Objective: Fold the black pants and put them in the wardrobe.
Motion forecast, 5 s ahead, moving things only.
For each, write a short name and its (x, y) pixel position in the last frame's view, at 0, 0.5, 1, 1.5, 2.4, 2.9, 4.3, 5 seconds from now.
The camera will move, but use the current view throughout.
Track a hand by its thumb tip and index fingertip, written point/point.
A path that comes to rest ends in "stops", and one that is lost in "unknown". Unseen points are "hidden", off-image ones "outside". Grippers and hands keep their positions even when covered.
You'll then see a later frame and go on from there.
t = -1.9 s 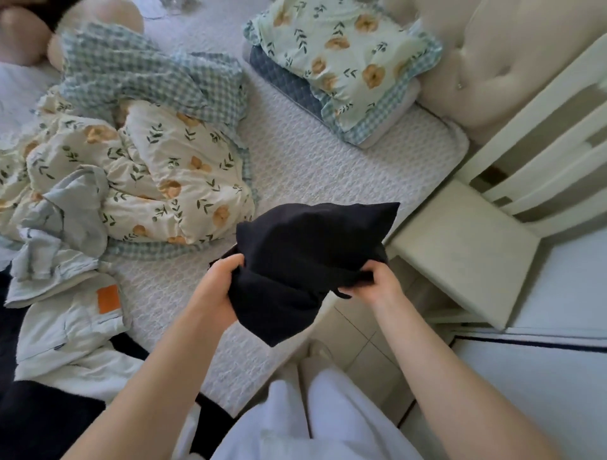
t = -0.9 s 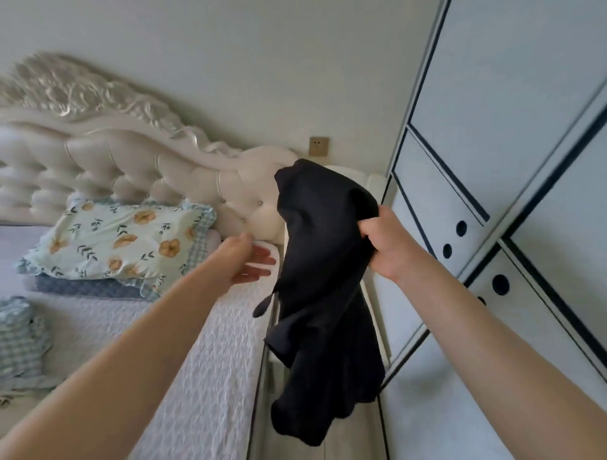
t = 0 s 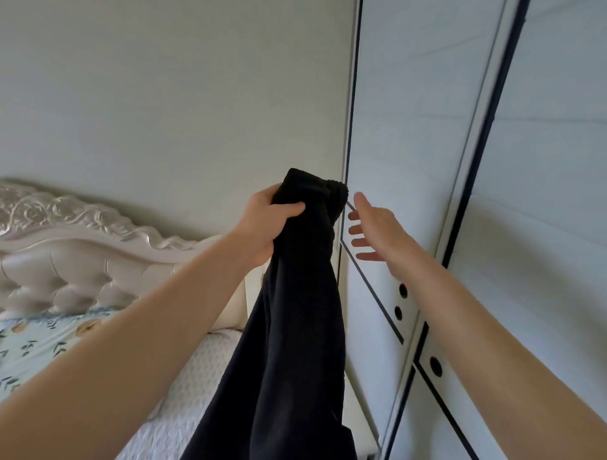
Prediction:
black drawstring pants: (296, 341) (312, 314) (318, 300) (304, 322) (285, 358) (265, 413) outside outside
left hand: (303, 208)/(305, 192) (304, 210)/(310, 222) (285, 273)/(280, 243) (214, 245)/(259, 217) (143, 261)/(129, 251) (136, 294)/(99, 288) outside outside
right hand: (356, 194)/(345, 225) (326, 185)/(327, 182) (327, 149)/(319, 145) (367, 172)/(338, 147) (384, 185)/(376, 186) (384, 223)/(384, 222) (207, 359)/(201, 362) (79, 426)/(69, 432)

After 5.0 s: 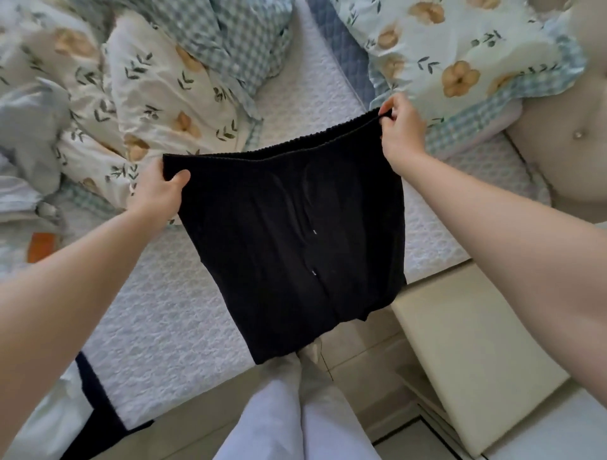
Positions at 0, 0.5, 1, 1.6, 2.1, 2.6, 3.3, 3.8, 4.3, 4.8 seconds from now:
black drawstring pants: (302, 251) (263, 192) (252, 177) (253, 177) (245, 171) (228, 198) (226, 198) (221, 162) stops
left hand: (185, 168)/(184, 165) (123, 80)/(120, 79) (126, 69)/(120, 67) (128, 75)/(129, 89) (143, 63)/(141, 76) (151, 84)/(149, 94) (126, 106)/(137, 105) (93, 36)/(108, 50) (108, 47)/(111, 54) (105, 52)/(110, 66)
right hand: (389, 119)/(381, 115) (307, 27)/(300, 20) (271, 20)/(264, 15) (270, 59)/(276, 68) (218, 37)/(227, 46) (164, 130)/(145, 105) (184, 105)/(208, 117) (170, 26)/(177, 32) (176, 41)/(190, 37) (194, 52)/(205, 40)

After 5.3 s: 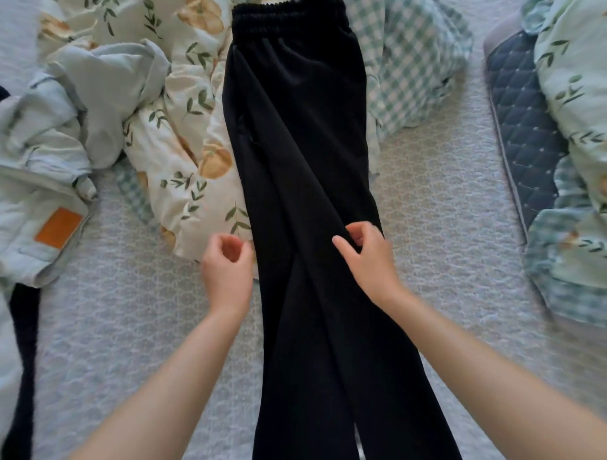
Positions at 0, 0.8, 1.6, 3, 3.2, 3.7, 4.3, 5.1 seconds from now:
black drawstring pants: (318, 237) (308, 267) (312, 263) (304, 305) (300, 295) (308, 301) (298, 308) (293, 304)
left hand: (245, 242)/(244, 244) (232, 305)/(230, 307) (340, 315)/(329, 309) (249, 386)/(262, 376) (238, 385)/(249, 381) outside/(282, 438) outside/(253, 459) outside
right hand: (336, 236)/(345, 228) (376, 299)/(370, 285) (364, 385)/(363, 379) outside outside/(383, 450) outside outside outside

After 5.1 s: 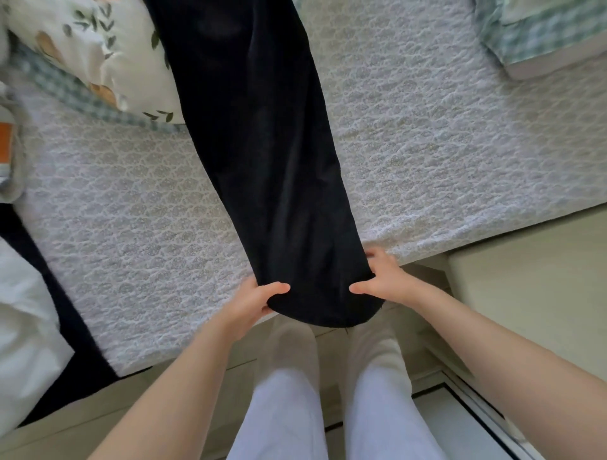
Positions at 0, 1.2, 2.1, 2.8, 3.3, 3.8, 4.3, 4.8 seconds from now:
black drawstring pants: (258, 123) (283, 154) (279, 153) (287, 155) (292, 152) (294, 150) stops
left hand: (289, 289)/(288, 273) (285, 321)/(290, 328) (287, 284)/(280, 290) (299, 298)/(297, 294) (314, 293)/(312, 286) (309, 301)/(304, 287) (324, 305)/(314, 289) (291, 293)/(286, 284)
right hand: (348, 289)/(342, 279) (408, 321)/(390, 290) (360, 246)/(354, 237) (368, 245)/(365, 242) (382, 235)/(395, 252) (395, 228)/(392, 237) (407, 240)/(398, 240) (422, 245)/(411, 246)

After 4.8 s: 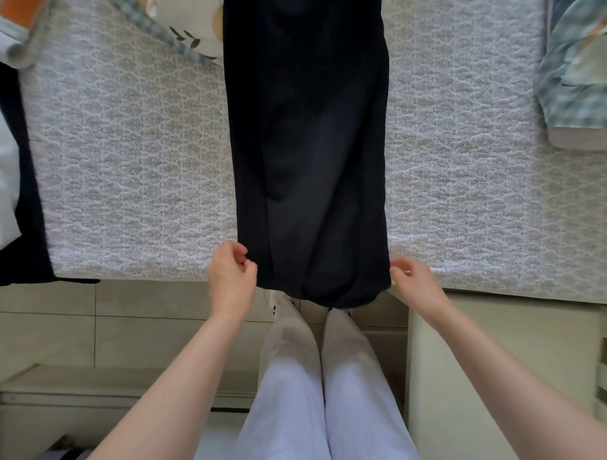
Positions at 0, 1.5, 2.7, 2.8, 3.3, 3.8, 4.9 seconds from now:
black drawstring pants: (307, 123) (303, 91) (295, 48) (296, 44) (299, 19) outside (307, 14)
left hand: (247, 262)/(244, 252) (242, 195)/(239, 191) outside outside outside outside (369, 44)/(363, 22)
right hand: (391, 268)/(382, 266) (387, 175)/(383, 184) (387, 38)/(394, 45) (402, 46)/(401, 39) outside outside (390, 16)/(395, 28)

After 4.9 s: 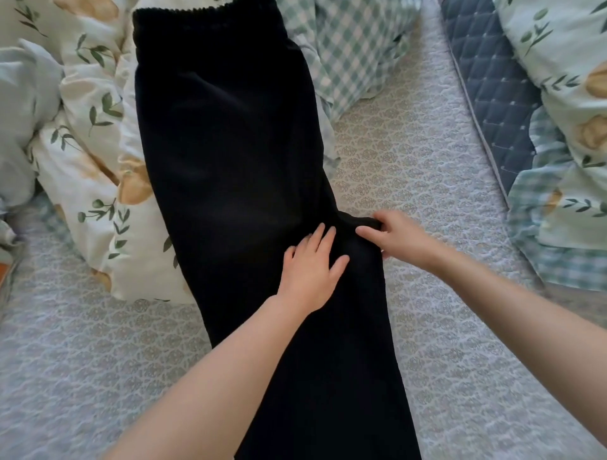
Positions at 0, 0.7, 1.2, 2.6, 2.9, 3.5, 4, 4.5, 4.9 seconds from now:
black drawstring pants: (275, 237) (255, 254) (257, 268) (286, 340) (291, 347) (295, 375) (300, 375) (305, 401) (308, 403)
left hand: (344, 253)/(331, 224) (296, 264)/(293, 266) (319, 309)/(339, 281) (301, 451)/(301, 401) outside outside outside outside outside
right hand: (357, 228)/(365, 237) (367, 338)/(325, 315) (388, 414)/(355, 383) outside outside outside outside outside outside

